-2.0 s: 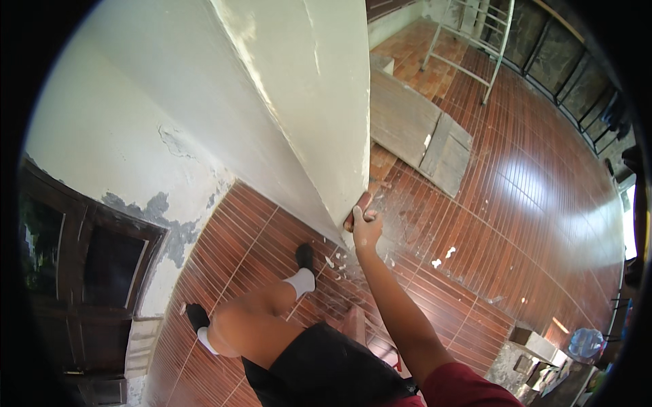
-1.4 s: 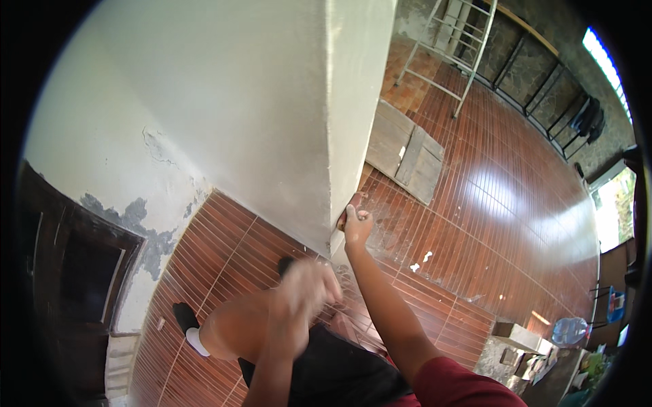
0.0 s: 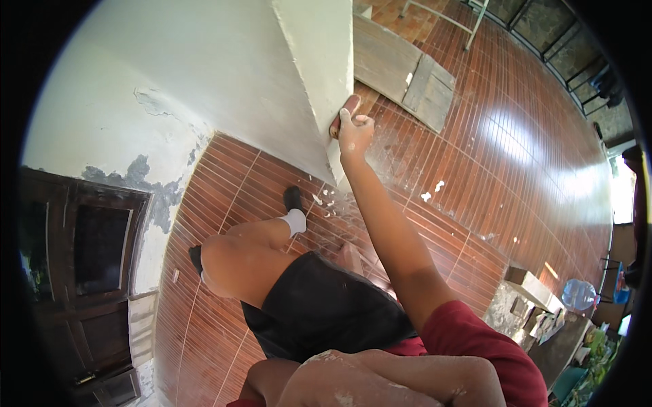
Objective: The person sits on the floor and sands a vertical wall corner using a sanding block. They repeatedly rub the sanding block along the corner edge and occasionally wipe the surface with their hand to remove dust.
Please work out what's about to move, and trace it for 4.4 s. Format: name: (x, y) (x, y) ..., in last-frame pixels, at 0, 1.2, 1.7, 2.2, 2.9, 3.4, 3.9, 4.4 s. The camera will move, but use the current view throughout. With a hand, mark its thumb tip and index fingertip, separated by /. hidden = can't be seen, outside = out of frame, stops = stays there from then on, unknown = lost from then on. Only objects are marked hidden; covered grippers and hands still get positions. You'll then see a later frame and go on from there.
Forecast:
reddish-brown sanding block: (344, 115) (346, 113) (377, 114) (291, 319) (288, 263) (312, 229) (249, 72) hidden
right hand: (341, 113)/(354, 120) (345, 108)/(355, 105) (384, 108)/(384, 102) (320, 315)/(269, 298) (308, 258)/(288, 256) (344, 232)/(338, 232) (347, 211)/(340, 210) (385, 209)/(377, 205)

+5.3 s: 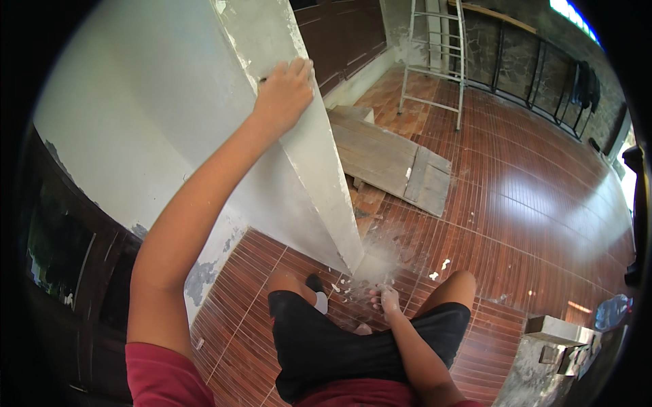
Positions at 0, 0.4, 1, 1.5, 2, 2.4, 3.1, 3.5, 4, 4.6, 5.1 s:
reddish-brown sanding block: (283, 77) (325, 205) (291, 93) (329, 196) (337, 270) (342, 283) (354, 293) stops
left hand: (294, 91)/(299, 80) (327, 212)/(328, 207) (299, 104)/(306, 93) (329, 209)/(330, 204) (343, 276)/(338, 260) (350, 282)/(333, 276) (343, 288)/(344, 285) (351, 289)/(348, 286) (352, 291)/(345, 283) (355, 294)/(343, 280) (356, 282)/(344, 269)
right hand: (379, 286)/(375, 285) (382, 288)/(378, 287) (377, 290)/(373, 290) (382, 291)/(378, 292) (376, 288)/(371, 290) (353, 294)/(362, 284) (361, 293)/(355, 295) (357, 291)/(356, 285) (356, 293)/(356, 282) (353, 299)/(350, 288) (355, 295)/(353, 286)

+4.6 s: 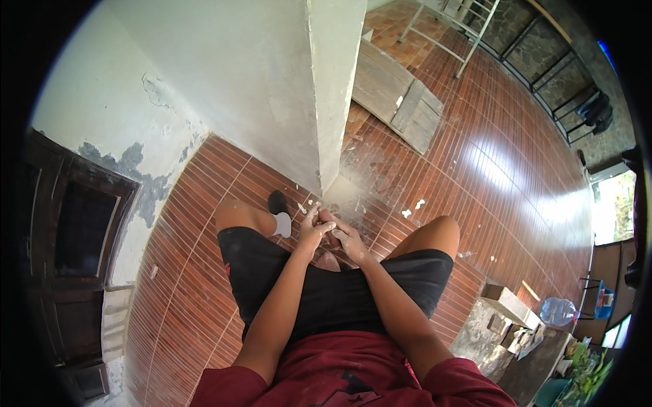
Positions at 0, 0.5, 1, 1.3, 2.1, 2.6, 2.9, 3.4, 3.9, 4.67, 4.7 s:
left hand: (334, 224)/(319, 205) (338, 211)/(325, 193) (334, 63)/(351, 31) (341, 63)/(355, 31) (351, 49)/(349, 26) (355, 36)/(346, 31) (360, 36)/(357, 16) (352, 9)/outside unknown

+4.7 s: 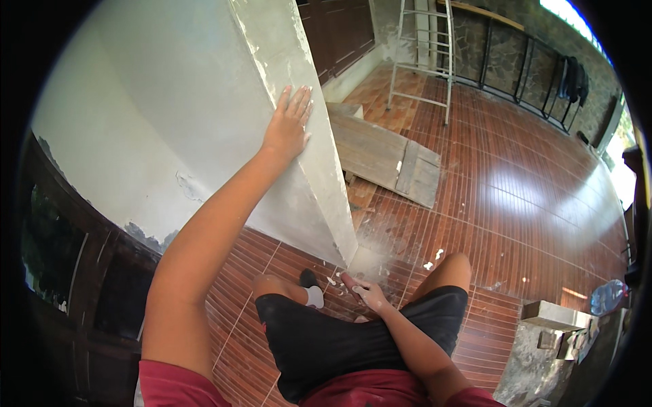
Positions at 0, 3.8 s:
reddish-brown sanding block: (351, 286) (345, 190)
right hand: (354, 288)/(352, 281) (344, 185)/(353, 183)

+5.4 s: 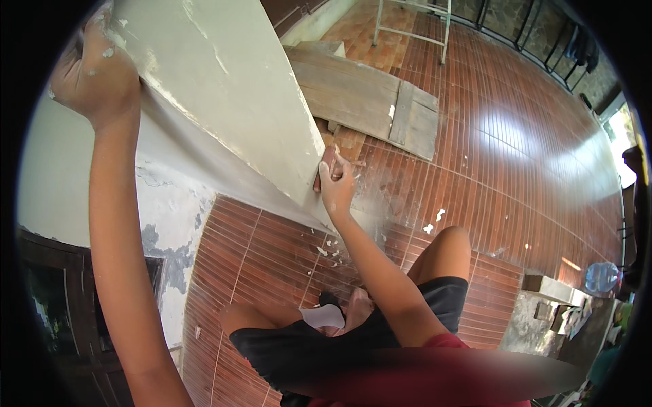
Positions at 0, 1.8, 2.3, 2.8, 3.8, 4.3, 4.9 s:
reddish-brown sanding block: (325, 168) (309, 187) (319, 173) (325, 165) (308, 175) (306, 178) (323, 157)
right hand: (321, 167)/(334, 158) (310, 177)/(323, 173) (316, 170)/(327, 164) (318, 165)/(331, 162) (307, 169)/(322, 162) (308, 169)/(324, 160) (317, 156)/(329, 152)

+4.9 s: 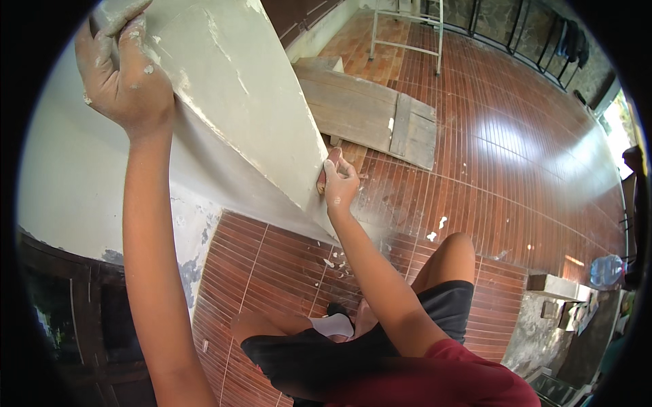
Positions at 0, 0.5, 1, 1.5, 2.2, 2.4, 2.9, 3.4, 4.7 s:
reddish-brown sanding block: (329, 170) (326, 176) (318, 192) (327, 173) (321, 179) (318, 184) (319, 189) (327, 177) (322, 184)
left hand: (128, 21)/outside (127, 22)/outside (130, 24)/outside (133, 27)/(152, 8) (133, 26)/(154, 10) (130, 25)/(151, 5) (132, 24)/(150, 5) (130, 28)/(149, 14) (128, 26)/(148, 5)
right hand: (323, 169)/(335, 166) (322, 173)/(334, 168) (320, 177)/(332, 172) (323, 173)/(333, 169) (317, 178)/(330, 170) (318, 177)/(329, 171) (317, 183)/(330, 177) (320, 178)/(337, 173) (320, 178)/(334, 174)

